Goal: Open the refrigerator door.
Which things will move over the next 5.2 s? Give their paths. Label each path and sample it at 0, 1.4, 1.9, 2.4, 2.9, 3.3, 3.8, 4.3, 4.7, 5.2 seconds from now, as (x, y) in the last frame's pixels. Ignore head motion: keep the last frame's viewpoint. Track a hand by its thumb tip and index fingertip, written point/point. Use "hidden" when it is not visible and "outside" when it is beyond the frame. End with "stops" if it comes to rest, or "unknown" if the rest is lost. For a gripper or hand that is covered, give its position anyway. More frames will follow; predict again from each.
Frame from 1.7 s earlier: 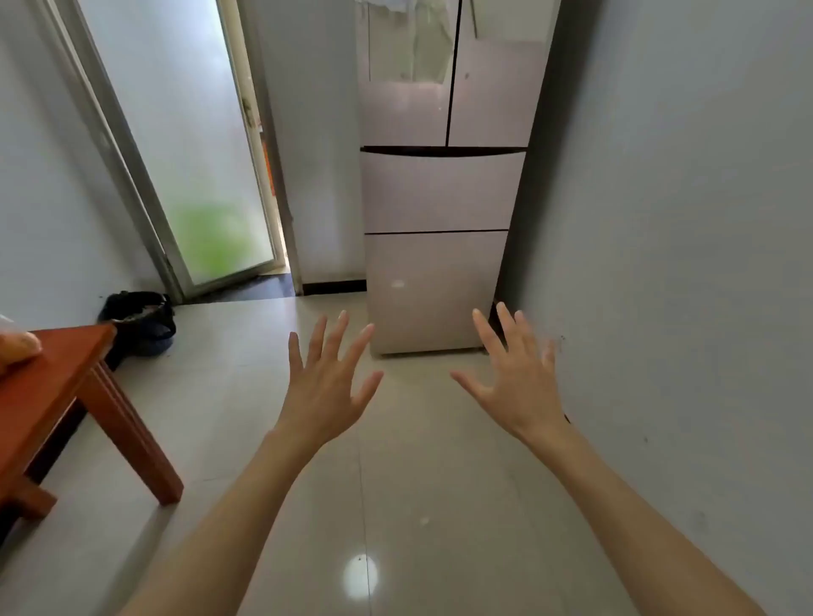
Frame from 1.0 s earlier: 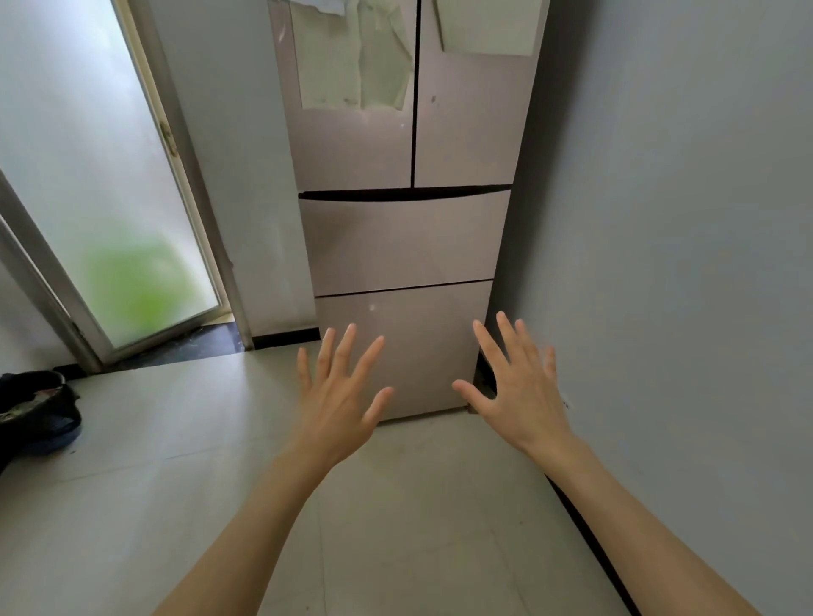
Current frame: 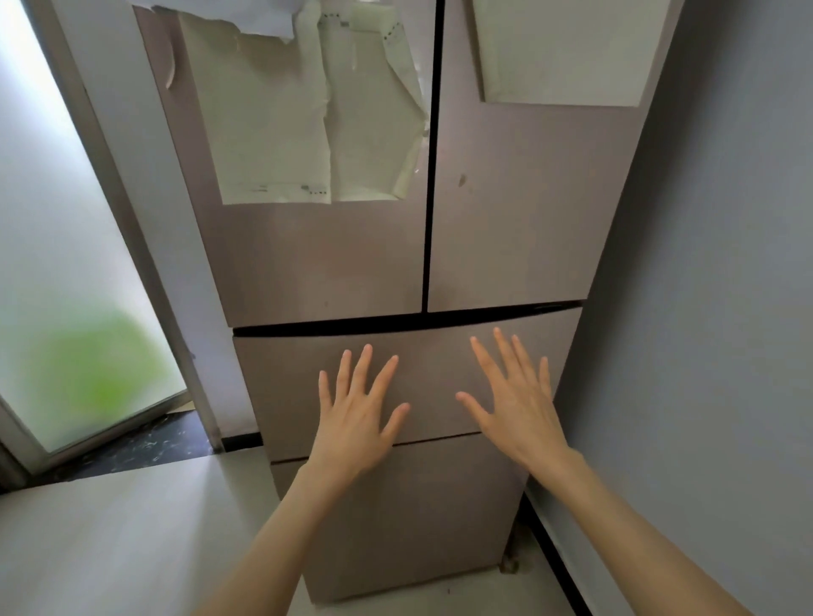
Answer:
left upper refrigerator door: (305, 159) (291, 172) (304, 176) (294, 177) (280, 178) (170, 177) (126, 159) (122, 154) (103, 163) (103, 163)
left hand: (405, 400)/(390, 349) (376, 293)/(385, 307) (371, 306)/(382, 325) (355, 351)/(356, 362) (239, 383)/(240, 389) (73, 407)/(45, 389) (29, 389)/outside outside (58, 344)/outside (379, 264)/(374, 211)
right hand: (459, 387)/(477, 330) (443, 305)/(458, 258) (450, 300)/(461, 256) (399, 290)/(424, 273) (335, 304)/(364, 277) (208, 370)/(229, 335) (150, 390)/(126, 325) (98, 402)/(70, 324) (236, 342)/(245, 278) (448, 254)/(457, 205)

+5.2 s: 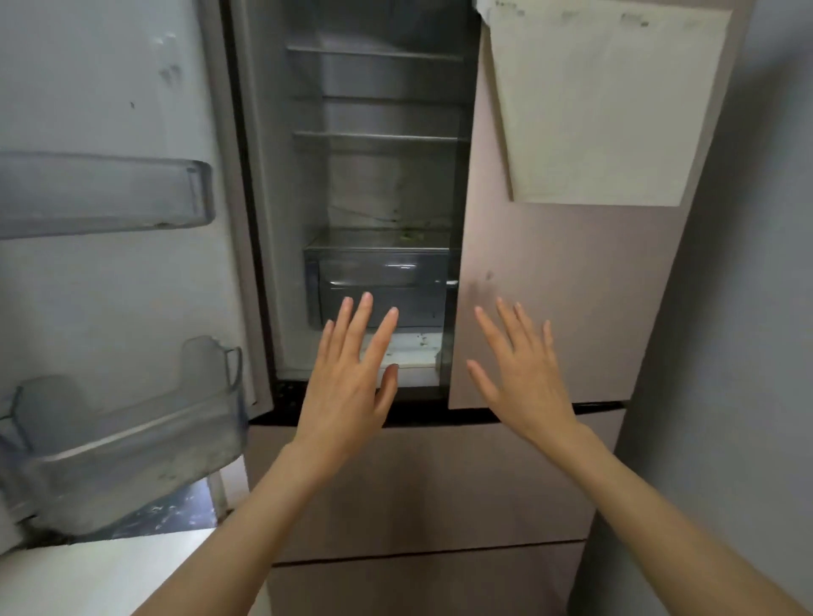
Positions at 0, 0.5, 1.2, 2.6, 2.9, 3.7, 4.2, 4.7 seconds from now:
right upper refrigerator door: (578, 203) (580, 205) (580, 237) outside (808, 207) (628, 282) stops
left hand: (391, 366)/(389, 310) (467, 342)/(451, 297) (484, 361)/(492, 323) outside outside (622, 391)/(631, 337) (432, 305)/(430, 271) (406, 289)/(404, 254)
right hand: (468, 356)/(479, 304) (489, 339)/(506, 285) (498, 389)/(565, 321) outside outside (696, 390)/(695, 338) (487, 299)/(490, 262) (472, 276)/(478, 248)

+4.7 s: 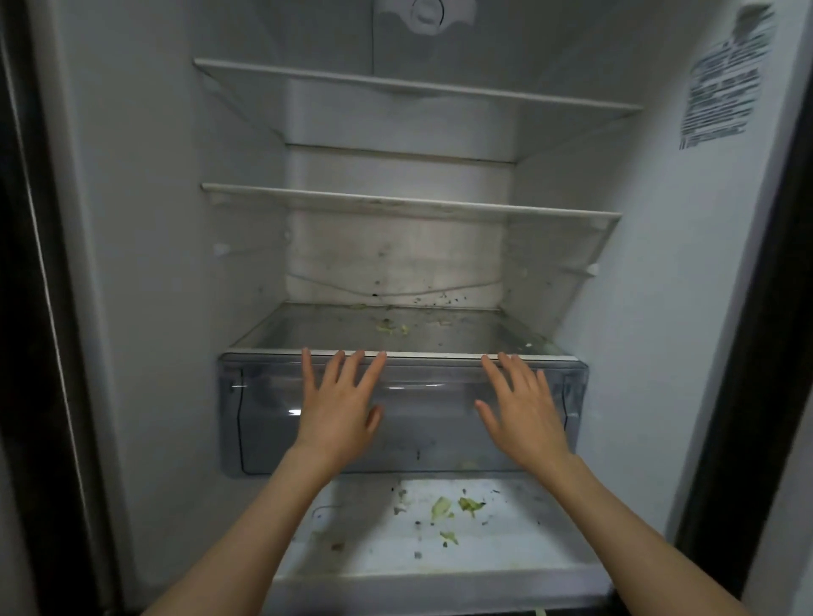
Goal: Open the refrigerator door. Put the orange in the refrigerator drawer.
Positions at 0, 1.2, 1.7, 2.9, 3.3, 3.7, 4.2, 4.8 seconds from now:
clear refrigerator drawer: (404, 414) (426, 478) (434, 493) hidden hidden hidden hidden hidden
left hand: (376, 417)/(376, 361) (397, 434)/(383, 397) (394, 468)/(385, 406) unknown
right hand: (478, 400)/(487, 355) (511, 423)/(527, 401) (521, 460)/(536, 408) unknown

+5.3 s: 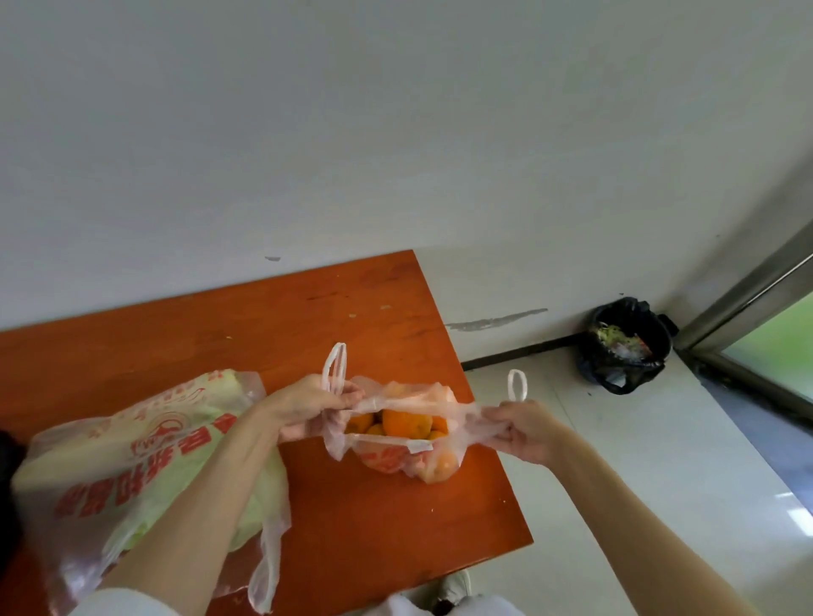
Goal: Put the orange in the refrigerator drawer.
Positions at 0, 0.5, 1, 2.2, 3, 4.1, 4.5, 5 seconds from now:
orange: (406, 423) (406, 423) (406, 423) (406, 423) (406, 423) (435, 425) (554, 546) outside
orange: hidden (465, 428) (465, 428) (465, 428) (465, 428) (486, 445) outside hidden
left hand: (365, 403)/(364, 401) (336, 341)/(333, 351) (344, 391)/(329, 393) (349, 382)/(359, 393) (367, 458)/(369, 368) (449, 457)/(443, 399) (564, 583)/(578, 502) unknown
right hand: (480, 414)/(478, 415) (492, 387)/(489, 401) (513, 371)/(514, 395) (483, 416)/(482, 431) (453, 467)/(454, 387) (463, 457)/(488, 422) outside/(661, 604) unknown

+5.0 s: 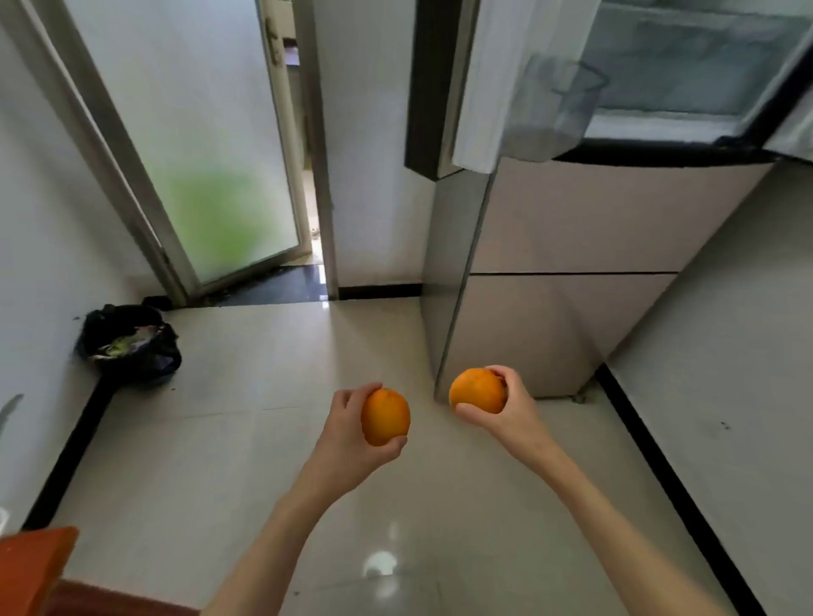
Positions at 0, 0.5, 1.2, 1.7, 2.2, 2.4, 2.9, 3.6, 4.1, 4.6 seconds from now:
orange: (385, 417) (584, 300) (689, 40) (635, 7) (604, 64) (561, 95) stops
orange: (478, 392) (670, 296) (769, 33) outside (652, 86) stops
left hand: (408, 438)/(382, 379) (616, 313)/(603, 263) (728, 34)/outside outside (674, 0)/(656, 16) outside/(653, 20) (681, 115)/(644, 97) (467, 382)/(421, 361) (98, 545)/(10, 549) outside
right hand: (453, 406)/(481, 364) (663, 286)/(683, 272) (769, 21)/(791, 2) outside (700, 4)/(692, 34) outside/(699, 26) (678, 113)/(673, 87) (484, 336)/(448, 301) (145, 443)/(88, 411) outside

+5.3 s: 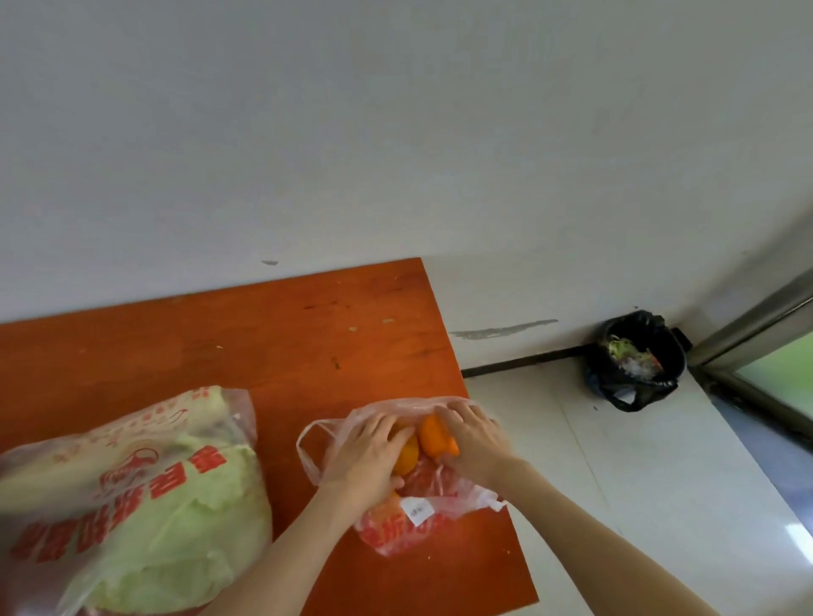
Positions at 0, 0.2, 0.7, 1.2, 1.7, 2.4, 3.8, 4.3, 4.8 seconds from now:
orange: (403, 453) (403, 452) (419, 437) outside outside hidden hidden hidden hidden
orange: (437, 436) (436, 438) (478, 428) outside hidden hidden hidden hidden hidden
left hand: (403, 476)/(415, 417) (399, 472)/(417, 412) (436, 465)/(432, 399) outside unknown
right hand: (434, 444)/(432, 403) (437, 460)/(431, 403) (451, 447)/(484, 395) outside unknown

